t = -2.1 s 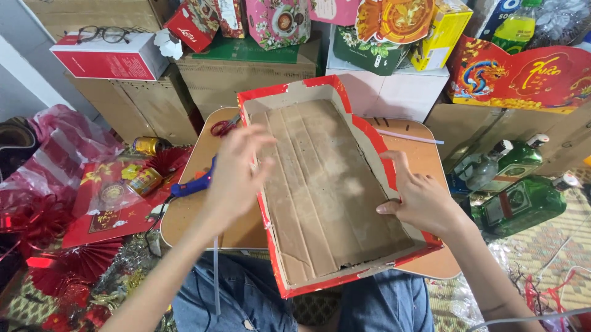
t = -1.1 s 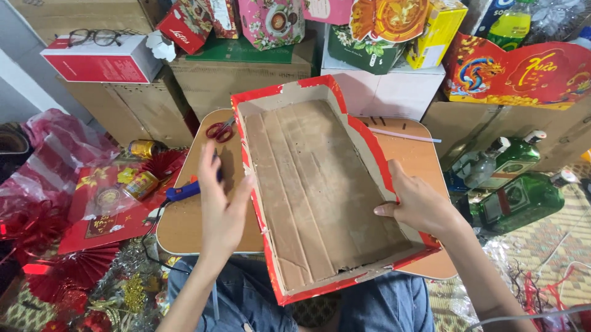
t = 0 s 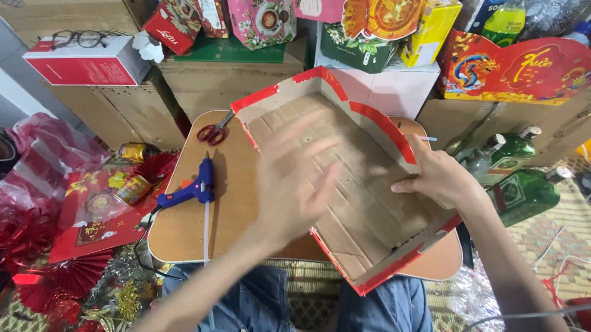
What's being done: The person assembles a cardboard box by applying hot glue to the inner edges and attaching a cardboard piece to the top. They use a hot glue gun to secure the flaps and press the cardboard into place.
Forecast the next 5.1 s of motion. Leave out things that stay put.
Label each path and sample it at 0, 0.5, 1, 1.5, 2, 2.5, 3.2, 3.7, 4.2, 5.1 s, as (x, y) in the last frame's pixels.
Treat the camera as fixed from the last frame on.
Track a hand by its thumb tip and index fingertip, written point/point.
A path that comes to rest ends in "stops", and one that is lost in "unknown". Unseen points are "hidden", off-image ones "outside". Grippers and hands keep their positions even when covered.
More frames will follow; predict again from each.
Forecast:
red cardboard tray box: (344, 177) (346, 183) stops
left hand: (338, 167)/(340, 140) (380, 184)/(401, 146) (385, 185)/(402, 148) (385, 185)/(402, 148) (386, 183)/(401, 148) (384, 184)/(402, 148) (378, 179)/(395, 147) (378, 180)/(395, 148) (387, 191)/(403, 155) (383, 188)/(401, 155)
right hand: (398, 191)/(406, 142) (392, 193)/(411, 156) (388, 190)/(390, 171) (393, 188)/(395, 179) (392, 184)/(399, 171) (391, 186)/(392, 175) (432, 185)/(430, 176) (425, 191)/(416, 179) (433, 192)/(425, 186) (431, 199)/(425, 176)

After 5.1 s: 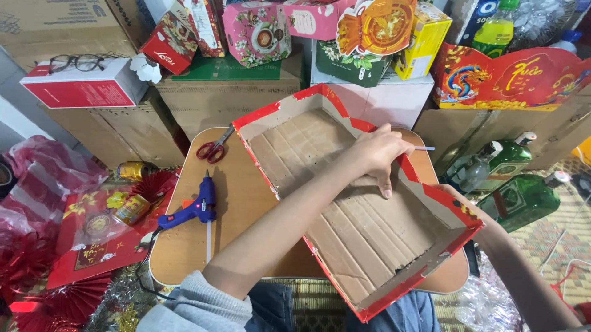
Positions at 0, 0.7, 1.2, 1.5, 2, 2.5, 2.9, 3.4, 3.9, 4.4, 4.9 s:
left hand: (386, 199)/(402, 165) (381, 195)/(395, 163) (381, 195)/(395, 163) (382, 194)/(396, 163) (400, 176)/(415, 141) (337, 123)/(347, 49) (361, 159)/(367, 143) (365, 162)/(369, 166) (379, 178)/(389, 177) (384, 186)/(387, 150) (340, 268)/(350, 258)
right hand: (433, 208)/(426, 185) (434, 199)/(422, 190) (499, 143)/(506, 153) (405, 208)/(430, 188) (395, 207)/(418, 170) (395, 204)/(420, 167) (389, 205)/(414, 168) (381, 203)/(411, 150) (374, 207)/(402, 157) (373, 211)/(401, 163) (396, 201)/(404, 177)

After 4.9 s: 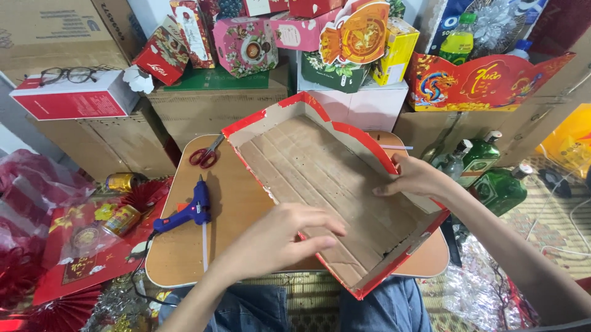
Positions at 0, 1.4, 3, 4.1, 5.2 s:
red cardboard tray box: (332, 189) (298, 191) (323, 189) (319, 187) (327, 175)
blue hot glue gun: (196, 207) (196, 207) (196, 207) (196, 207) (173, 218)
left hand: (329, 243)/(338, 236) (211, 170)/(246, 169) (184, 183)/(202, 176) (433, 306)/(445, 296) (162, 236)/(159, 216)
right hand: (379, 192)/(387, 171) (381, 235)/(364, 230) (441, 183)/(448, 201) (488, 103)/(491, 104) (424, 168)/(417, 151)

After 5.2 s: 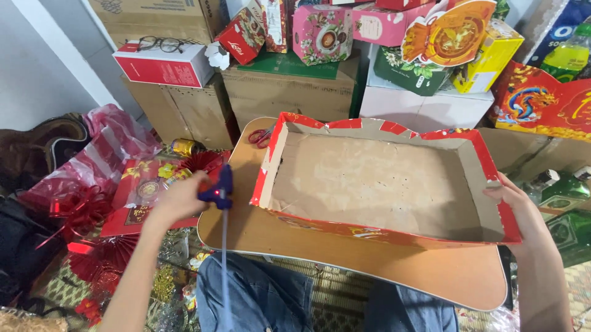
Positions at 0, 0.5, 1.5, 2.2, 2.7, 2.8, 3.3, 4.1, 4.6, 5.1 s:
red cardboard tray box: (377, 180) (328, 173) (329, 173) (329, 173) (324, 173) (325, 172) (322, 172) (323, 171) (322, 171) (355, 171)
blue hot glue gun: (220, 191) (167, 109) (378, 173) (394, 174) (394, 161) (395, 165) (397, 170) (389, 154) (208, 113) (242, 139)
left hand: (207, 206)/(207, 187) (183, 123)/(202, 126) (390, 191)/(364, 198) (392, 188)/(376, 200) (398, 165)/(384, 189) (399, 170)/(384, 193) (400, 178)/(382, 198) (394, 163)/(379, 180) (209, 118)/(221, 129) (230, 143)/(254, 151)
right hand: (493, 193)/(486, 173) (438, 179)/(435, 162) (375, 147)/(382, 141) (394, 146)/(387, 118) (440, 203)/(441, 174) (440, 203)/(441, 174) (440, 201)/(441, 172) (438, 201)/(441, 171) (432, 214)/(428, 165) (440, 191)/(464, 141)

